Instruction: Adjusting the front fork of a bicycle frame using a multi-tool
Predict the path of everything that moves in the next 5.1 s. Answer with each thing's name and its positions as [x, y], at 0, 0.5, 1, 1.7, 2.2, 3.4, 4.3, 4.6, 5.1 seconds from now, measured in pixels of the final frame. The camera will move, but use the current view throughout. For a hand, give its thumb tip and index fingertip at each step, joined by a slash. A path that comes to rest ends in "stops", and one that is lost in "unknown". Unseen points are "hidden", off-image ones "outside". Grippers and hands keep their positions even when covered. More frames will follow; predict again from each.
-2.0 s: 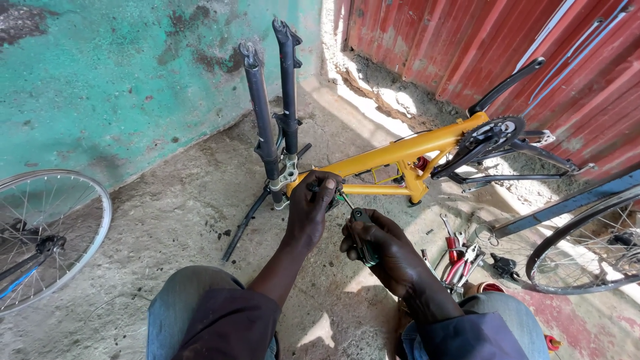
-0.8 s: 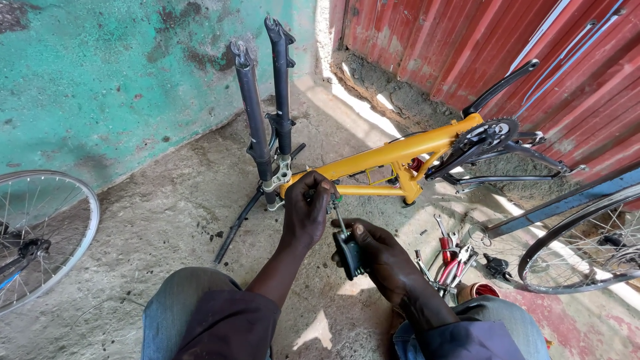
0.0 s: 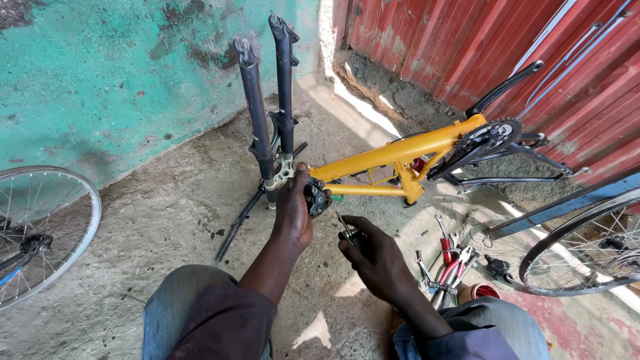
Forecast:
green folding multi-tool: [353, 238] [346, 237] [357, 249] [352, 250] [357, 256] [350, 259] [361, 239] [360, 239] [358, 263]
black disc brake caliper: [316, 198] [325, 201] [330, 202] [325, 202] [326, 205] [318, 206] [335, 211] stops
left hand: [301, 163]/[312, 167] [324, 170]/[330, 183] [334, 180]/[334, 191] [322, 180]/[328, 189] [320, 181]/[332, 192] [303, 175]/[319, 190] [330, 177]/[339, 199] stops
right hand: [339, 241]/[341, 220] [339, 240]/[341, 217] [356, 227]/[335, 230] [355, 227]/[338, 226] [339, 247]/[341, 243] [340, 241]/[337, 240] [350, 231]/[351, 235] [349, 230]/[351, 235] [357, 222]/[342, 244]

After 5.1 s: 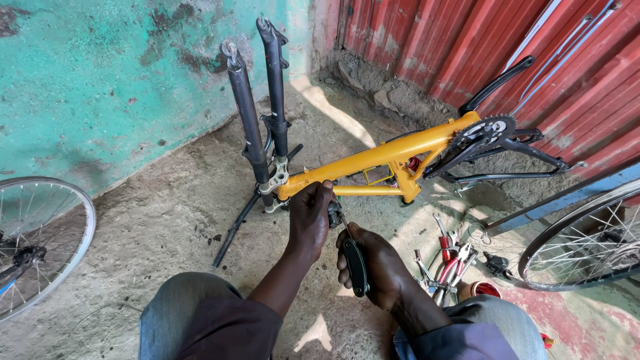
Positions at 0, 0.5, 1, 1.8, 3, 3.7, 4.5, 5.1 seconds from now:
green folding multi-tool: [354, 265] [351, 260] [351, 260] [355, 260] [362, 245] [338, 266] [364, 256] [389, 228]
black disc brake caliper: [333, 214] [331, 207] [325, 205] [325, 205] [318, 210] [316, 214] [320, 209] [338, 211]
left hand: [328, 181]/[334, 202] [325, 178]/[328, 201] [326, 178]/[330, 199] [318, 178]/[327, 198] [288, 167]/[314, 191] [307, 184]/[322, 198] [289, 177]/[320, 185] [339, 197]/[345, 197]
right hand: [351, 224]/[338, 246] [333, 252]/[352, 239] [354, 223]/[336, 244] [340, 245]/[342, 236] [333, 248]/[342, 226] [314, 270]/[329, 216] [358, 226]/[360, 228] [369, 216]/[375, 215]

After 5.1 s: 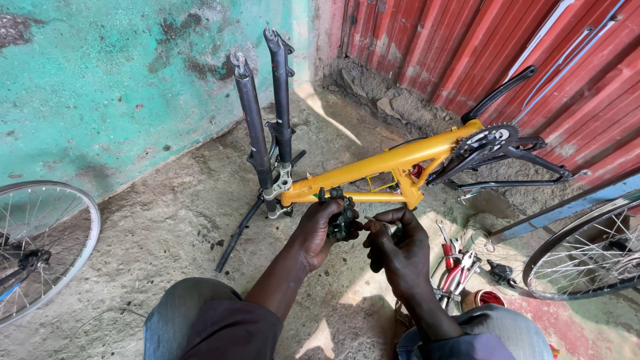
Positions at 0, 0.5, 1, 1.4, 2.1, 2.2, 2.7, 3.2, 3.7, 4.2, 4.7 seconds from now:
green folding multi-tool: [392, 235] [378, 241] [376, 242] [370, 267] [372, 259] [369, 265] [374, 255] [369, 251] [374, 281] [363, 271] [368, 271]
black disc brake caliper: [341, 217] [345, 222] [344, 216] [343, 216] [337, 213] [340, 215] [342, 235] [346, 227] [349, 228] [338, 225] [340, 219]
left hand: [342, 203]/[347, 203] [354, 215]/[358, 217] [325, 189]/[340, 223] [328, 202]/[352, 205] [317, 180]/[338, 209] [315, 179]/[343, 196] [348, 195]/[338, 226] [344, 194]/[363, 214] [348, 200]/[365, 212] [330, 187]/[350, 209] [330, 188]/[349, 203]
right hand: [372, 223]/[377, 221] [359, 241]/[365, 234] [354, 241]/[359, 235] [362, 232]/[357, 232] [358, 245]/[357, 236] [358, 234]/[350, 238] [358, 241]/[356, 246] [356, 241]/[358, 245] [357, 243]/[350, 256] [349, 257]/[356, 250] [345, 259]/[357, 247]

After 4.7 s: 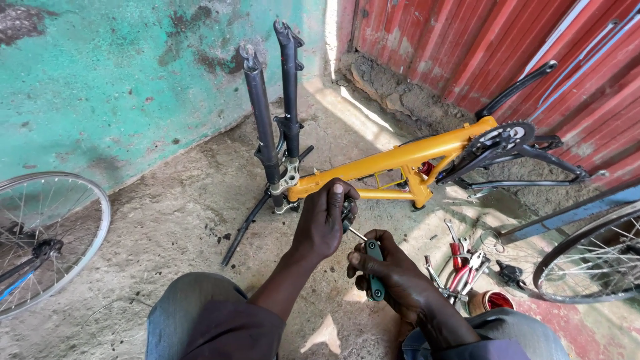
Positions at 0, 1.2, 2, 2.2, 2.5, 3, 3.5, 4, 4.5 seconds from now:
green folding multi-tool: [374, 269] [375, 249] [383, 253] [385, 254] [379, 263] [365, 258] [361, 260] [377, 274] [377, 247]
black disc brake caliper: [347, 215] [330, 216] [351, 219] [346, 220] [334, 221] [337, 228] [341, 227] [349, 212] [354, 213]
left hand: [338, 184]/[356, 199] [299, 173]/[342, 191] [377, 223]/[370, 226] [366, 212]/[364, 217] [328, 173]/[351, 206] [338, 184]/[355, 216] [333, 183]/[355, 229] [339, 193]/[364, 179] [352, 197]/[361, 190]
right hand: [352, 256]/[364, 244] [359, 245]/[359, 221] [388, 224]/[375, 228] [394, 222]/[369, 226] [364, 243]/[354, 240] [350, 258]/[349, 233] [352, 264]/[347, 243] [368, 238]/[345, 246] [362, 242]/[355, 244]

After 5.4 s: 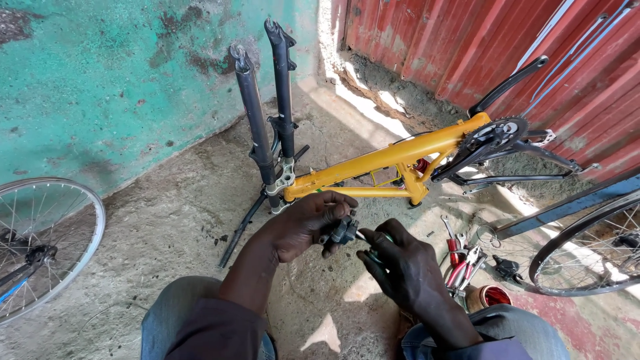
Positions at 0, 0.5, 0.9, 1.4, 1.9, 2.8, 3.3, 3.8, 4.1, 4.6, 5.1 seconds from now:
green folding multi-tool: [378, 254] [381, 247] [374, 255] [382, 247] [370, 280] [373, 277] [382, 254] [393, 283] [373, 258] [392, 268] [391, 268]
black disc brake caliper: [343, 229] [350, 219] [350, 222] [351, 217] [343, 219] [341, 221] [349, 227] [354, 226] [340, 232] [353, 216] [351, 210]
left hand: [346, 211]/[355, 210] [353, 214]/[367, 186] [348, 196]/[369, 205] [338, 191]/[345, 184] [337, 199]/[355, 195] [335, 190]/[354, 199] [347, 199]/[358, 213] [353, 217]/[380, 184] [338, 194]/[367, 212] [357, 209]/[359, 190] [356, 223]/[356, 192]
right hand: [359, 255]/[358, 234] [370, 244]/[366, 226] [358, 255]/[347, 254] [365, 245]/[364, 242] [358, 245]/[338, 251] [363, 239]/[341, 248] [363, 252]/[366, 232] [378, 251]/[360, 259] [353, 257]/[353, 260] [386, 227]/[365, 244] [386, 228]/[363, 244]

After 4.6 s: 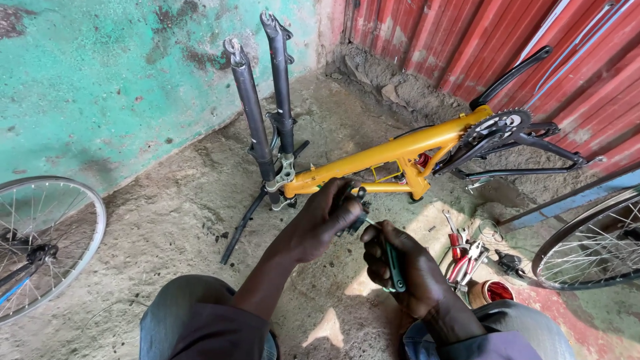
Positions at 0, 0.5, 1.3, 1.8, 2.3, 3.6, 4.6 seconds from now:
green folding multi-tool: [393, 264] [392, 264] [385, 274] [380, 257] [381, 280] [384, 234] [369, 256]
black disc brake caliper: [353, 212] [351, 206] [348, 222] [344, 228] [348, 224] [354, 221] [347, 212]
left hand: [357, 205]/[359, 186] [356, 219]/[355, 187] [351, 198]/[356, 209] [352, 201]/[368, 208] [350, 205]/[349, 212] [352, 199]/[360, 197] [336, 187]/[362, 200]
right hand: [386, 223]/[366, 240] [386, 223]/[364, 241] [376, 229]/[357, 251] [360, 252]/[363, 259] [374, 234]/[362, 259] [365, 229]/[369, 220] [347, 254]/[351, 215]

